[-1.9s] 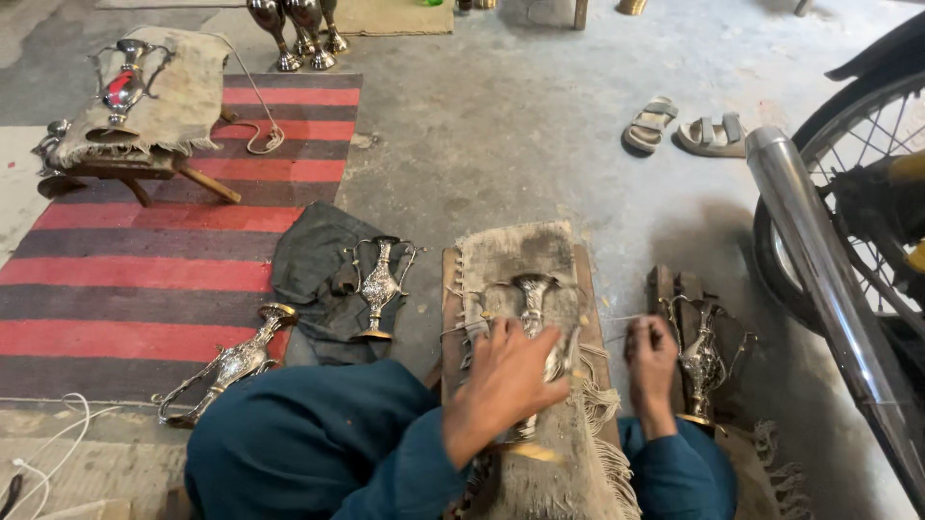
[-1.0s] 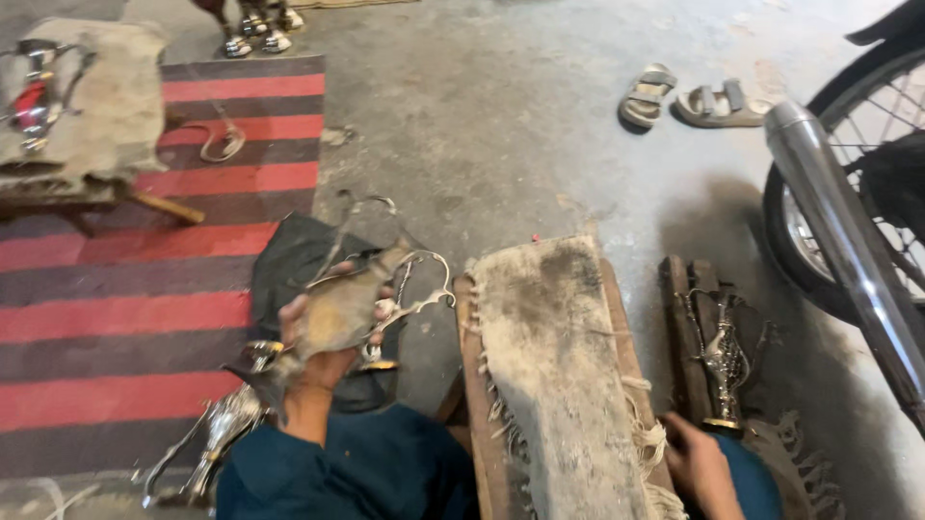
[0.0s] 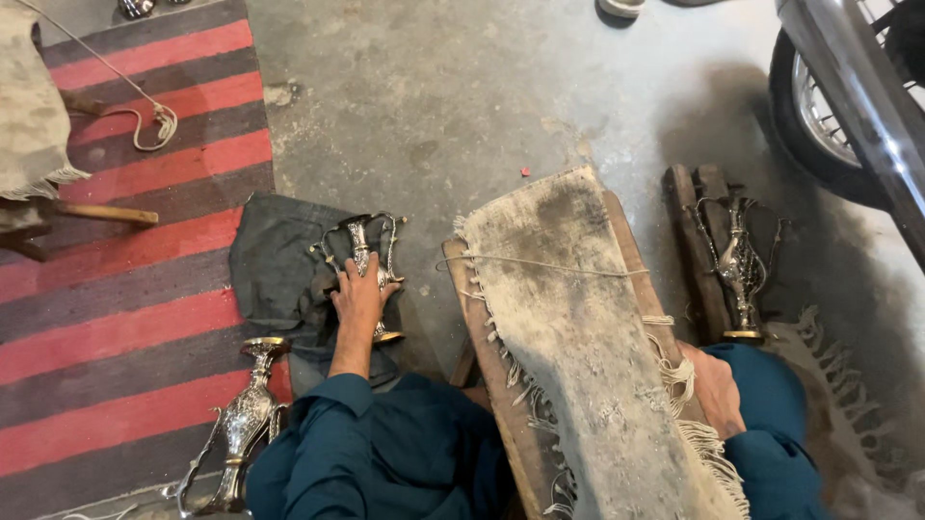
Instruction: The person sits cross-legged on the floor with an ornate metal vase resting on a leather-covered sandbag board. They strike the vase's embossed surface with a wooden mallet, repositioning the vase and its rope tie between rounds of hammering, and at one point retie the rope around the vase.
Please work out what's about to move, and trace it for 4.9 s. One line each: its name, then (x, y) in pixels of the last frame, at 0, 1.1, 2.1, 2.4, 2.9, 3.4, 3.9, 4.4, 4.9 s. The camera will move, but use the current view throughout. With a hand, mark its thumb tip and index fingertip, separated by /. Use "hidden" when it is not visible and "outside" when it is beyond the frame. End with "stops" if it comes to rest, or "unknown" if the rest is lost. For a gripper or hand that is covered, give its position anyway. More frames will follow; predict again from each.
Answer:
large ornate silver two-handled vase: hidden hidden (566, 489) (621, 472) (579, 446) (604, 459) (625, 463) (728, 444) (603, 360)
left hand: (409, 274)/(377, 231) (290, 417)/(238, 368) (488, 518)/(571, 472) (571, 453)/(679, 475) (489, 378)/(487, 333) (503, 354)/(510, 338) (513, 370)/(518, 356) outside (552, 455)/(534, 464)
right hand: (661, 343)/(652, 322) outside outside/(700, 441) outside outside outside outside (803, 337)/(793, 368) (524, 227)/(576, 242)

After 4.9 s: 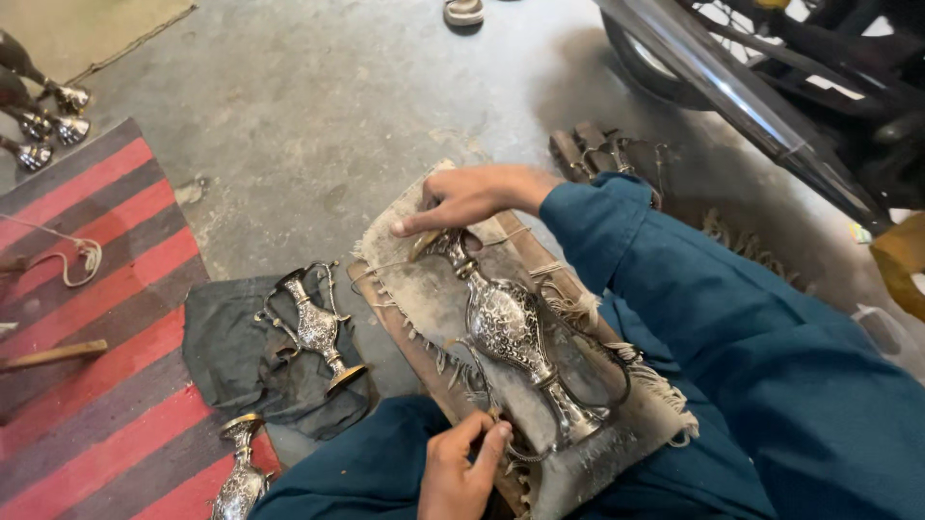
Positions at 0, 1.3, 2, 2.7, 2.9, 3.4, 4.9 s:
thin white rope: (499, 241) (514, 317) (510, 325) (508, 337) (503, 333) (494, 345) (490, 331)
left hand: (503, 424)/(493, 438) (428, 400)/(427, 387) (450, 388)/(447, 374) (463, 376)/(458, 360) (456, 374)/(451, 359) (448, 416)/(441, 405) (449, 495)/(437, 457)
right hand: (401, 233)/(463, 230) (581, 273)/(572, 259) (548, 240)/(542, 233) (538, 285)/(534, 268) (526, 295)/(523, 255) (612, 262)/(617, 244) (550, 406)/(536, 368)

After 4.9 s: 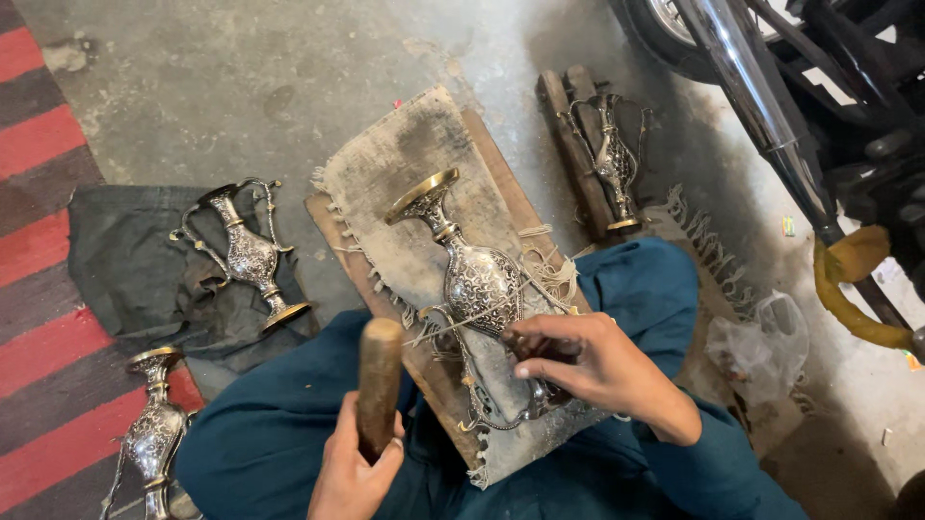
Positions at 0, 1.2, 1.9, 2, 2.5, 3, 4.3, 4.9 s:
wooden mallet stick: (379, 387) (390, 373) (415, 346) (407, 339) (416, 344) (407, 338) (376, 334) (340, 479)
left hand: (395, 440)/(384, 402) (374, 403)/(398, 325) (401, 401)/(400, 320) (399, 400)/(387, 321) (394, 387)/(408, 316) (394, 376)/(392, 315) (362, 380)/(356, 320) (425, 441)/(377, 425)

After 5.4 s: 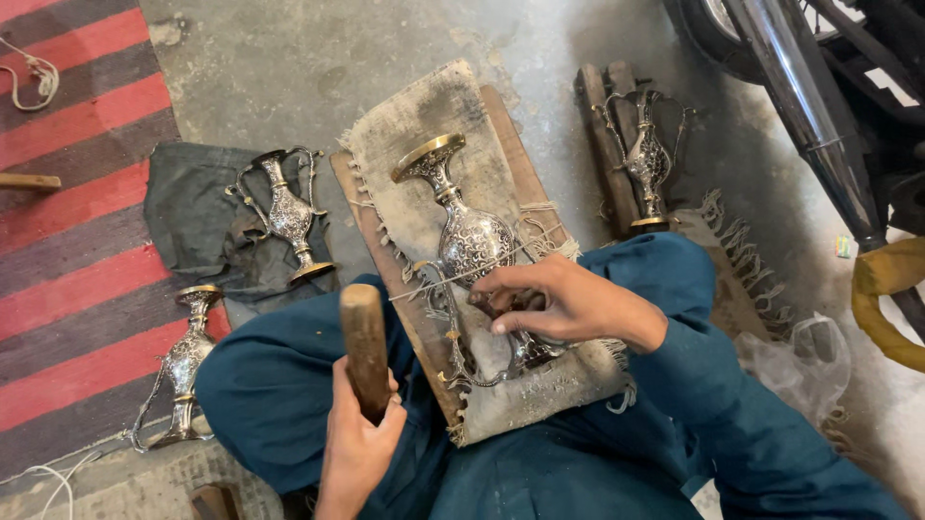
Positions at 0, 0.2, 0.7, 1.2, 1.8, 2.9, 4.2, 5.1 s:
wooden mallet stick: (366, 351) (386, 349) (398, 332) (395, 322) (399, 316) (394, 310) (384, 332) (387, 354)
left hand: (397, 395)/(374, 359) (392, 397)/(370, 345) (388, 376)/(383, 306) (384, 361)/(374, 297) (384, 354)/(380, 293) (374, 352)/(376, 288) (392, 375)/(372, 315) (407, 393)/(383, 347)

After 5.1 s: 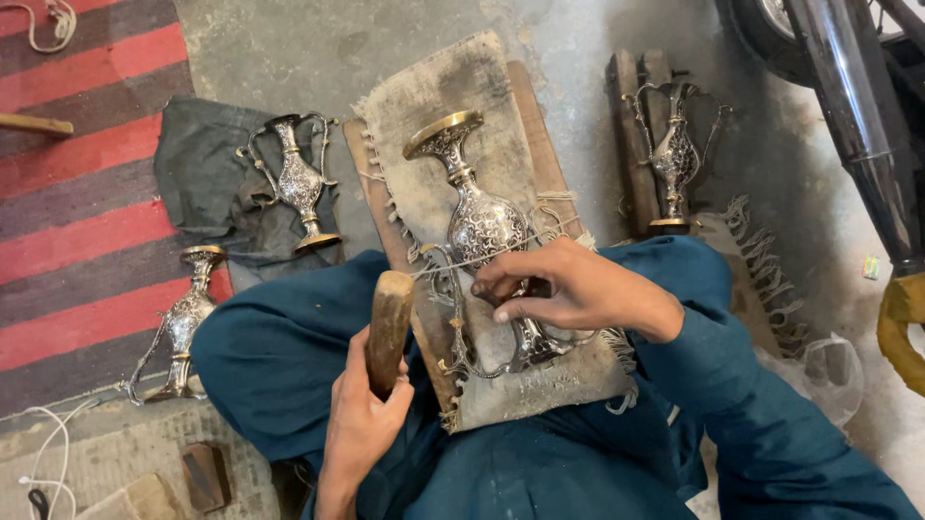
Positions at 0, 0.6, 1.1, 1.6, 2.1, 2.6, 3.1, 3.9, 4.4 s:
wooden mallet stick: (387, 332) (393, 323) (407, 314) (396, 312) (389, 310) (401, 312) (394, 304) (392, 311) (314, 330)
small metal chisel: (483, 292) (478, 292) (480, 291) (477, 290) (476, 292) (485, 294) (479, 291) (488, 288) (542, 275)
left hand: (404, 374)/(384, 325) (387, 365)/(372, 304) (391, 359)/(385, 291) (389, 353)/(380, 289) (384, 343)/(368, 281) (382, 347)/(384, 285) (377, 343)/(372, 278) (373, 345)/(379, 283) (401, 339)/(370, 292)
right hand: (499, 321)/(478, 285) (497, 319)/(472, 281) (498, 319)/(473, 281) (496, 320)/(470, 283) (496, 320)/(470, 283) (496, 322)/(473, 286) (498, 318)/(475, 283) (506, 312)/(488, 278) (534, 302)/(536, 264)

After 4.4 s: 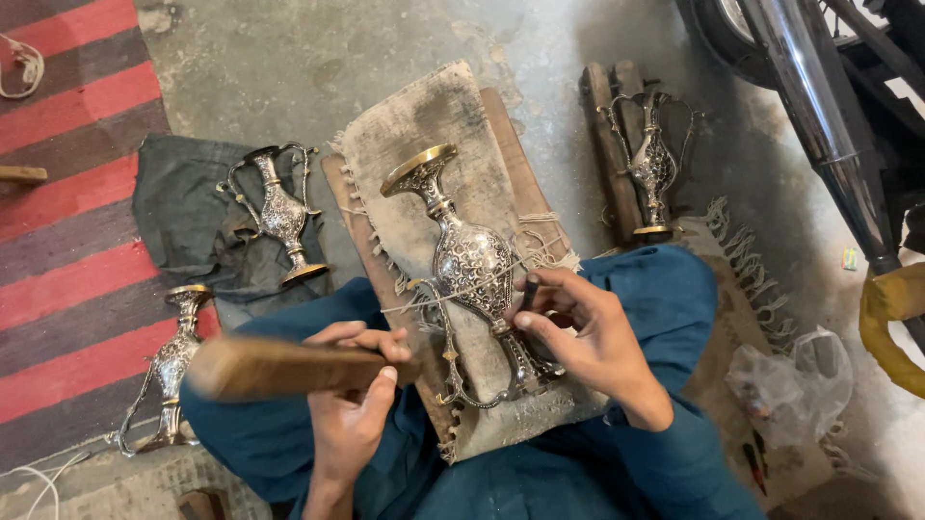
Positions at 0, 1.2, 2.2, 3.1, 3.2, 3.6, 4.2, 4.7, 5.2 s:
wooden mallet stick: (303, 370) (377, 278) (402, 268) (399, 256) (380, 269) (402, 290) (416, 278) (388, 272) (404, 268)
small metal chisel: (528, 295) (519, 299) (515, 299) (511, 297) (513, 296) (524, 315) (519, 308) stops
left hand: (392, 370)/(358, 326) (352, 307)/(395, 235) (374, 302)/(407, 231) (382, 289)/(411, 218) (355, 294)/(395, 236) (364, 342)/(381, 270) (370, 325)/(399, 252) (359, 297)/(410, 229) (369, 311)/(391, 240)

